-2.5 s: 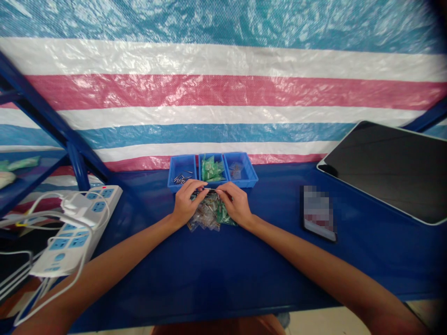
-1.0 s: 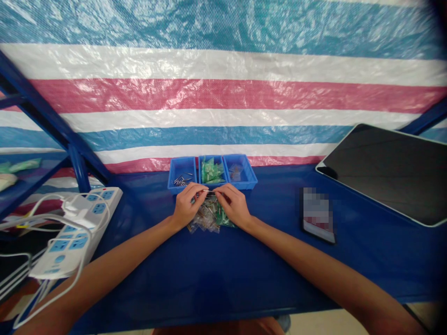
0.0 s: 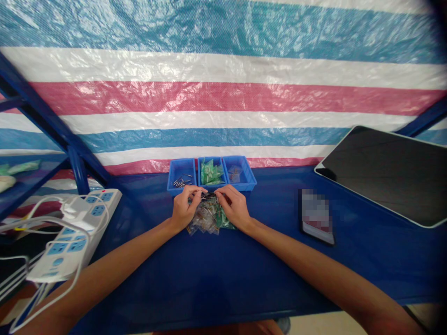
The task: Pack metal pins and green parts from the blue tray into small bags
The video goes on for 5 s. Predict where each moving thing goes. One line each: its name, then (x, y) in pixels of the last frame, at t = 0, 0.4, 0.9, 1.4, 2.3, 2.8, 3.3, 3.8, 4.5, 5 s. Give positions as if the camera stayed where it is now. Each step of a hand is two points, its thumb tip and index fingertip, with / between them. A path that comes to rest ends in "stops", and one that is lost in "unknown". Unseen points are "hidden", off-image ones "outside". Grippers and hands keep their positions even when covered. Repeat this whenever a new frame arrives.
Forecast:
small metal pin: (211, 193) (211, 194) (211, 193) (209, 192) (209, 197) (212, 192) (212, 194) (194, 182) hidden hidden
left hand: (200, 195)/(203, 191) (201, 196)/(204, 193) (203, 195)/(208, 188) (202, 195)/(206, 190) (204, 196)/(206, 193) (205, 196)/(207, 193) (205, 197)/(206, 197) (187, 185)/(189, 186) (184, 181)/(184, 179) (187, 183)/(189, 183)

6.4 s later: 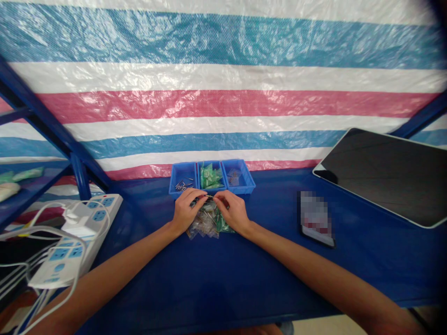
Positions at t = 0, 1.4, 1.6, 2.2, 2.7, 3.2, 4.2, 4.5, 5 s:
right hand: (217, 200)/(214, 201) (216, 201)/(213, 200) (216, 202)/(213, 200) (218, 200)/(213, 197) (217, 201)/(212, 191) (216, 201)/(213, 202) (218, 200)/(212, 199) stops

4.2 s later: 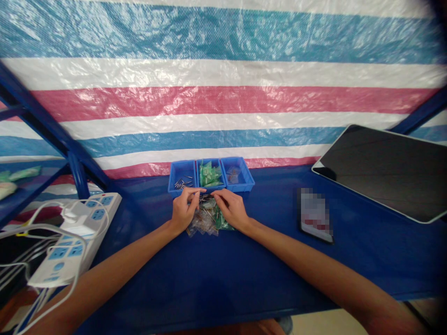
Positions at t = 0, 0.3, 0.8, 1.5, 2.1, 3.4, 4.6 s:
small metal pin: (208, 195) (208, 194) (209, 194) (210, 195) (210, 196) (188, 179) hidden
left hand: (199, 196)/(202, 191) (199, 195)/(202, 191) (203, 197)/(209, 188) (205, 199)/(210, 197) (207, 200)/(208, 197) (184, 182)/(183, 183) (203, 198)/(207, 201)
right hand: (217, 198)/(211, 197) (217, 197)/(210, 197) (217, 197)/(211, 196) (214, 201)/(211, 196) (217, 198)/(213, 199) (216, 200)/(213, 203) (212, 209)/(213, 209)

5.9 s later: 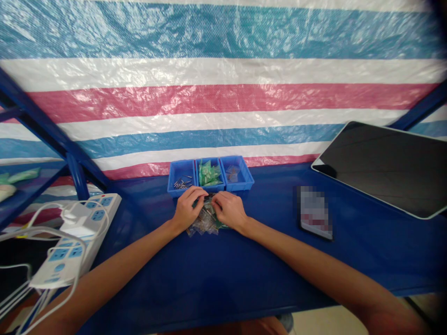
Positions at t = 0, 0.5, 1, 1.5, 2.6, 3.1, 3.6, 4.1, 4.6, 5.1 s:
right hand: (214, 204)/(214, 205) (210, 204)/(208, 205) (207, 206)/(207, 201) (210, 203)/(210, 203) (216, 197)/(212, 197) (218, 195)/(214, 200) (216, 197)/(213, 198) (215, 197)/(213, 200) (215, 199)/(212, 201) (215, 199)/(211, 195)

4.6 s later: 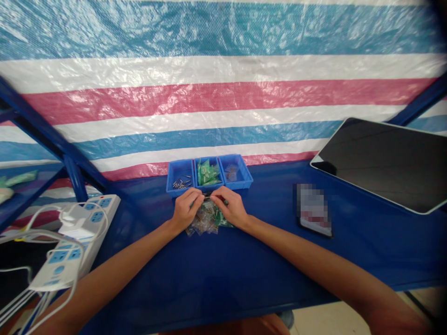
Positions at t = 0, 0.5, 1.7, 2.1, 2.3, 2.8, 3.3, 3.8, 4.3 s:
left hand: (203, 198)/(204, 201) (204, 198)/(205, 197) (202, 198)/(203, 198) (201, 198)/(201, 205) (205, 201)/(204, 197) (205, 200)/(206, 197) (201, 197)/(198, 207) (204, 201)/(206, 197) (199, 197)/(204, 190)

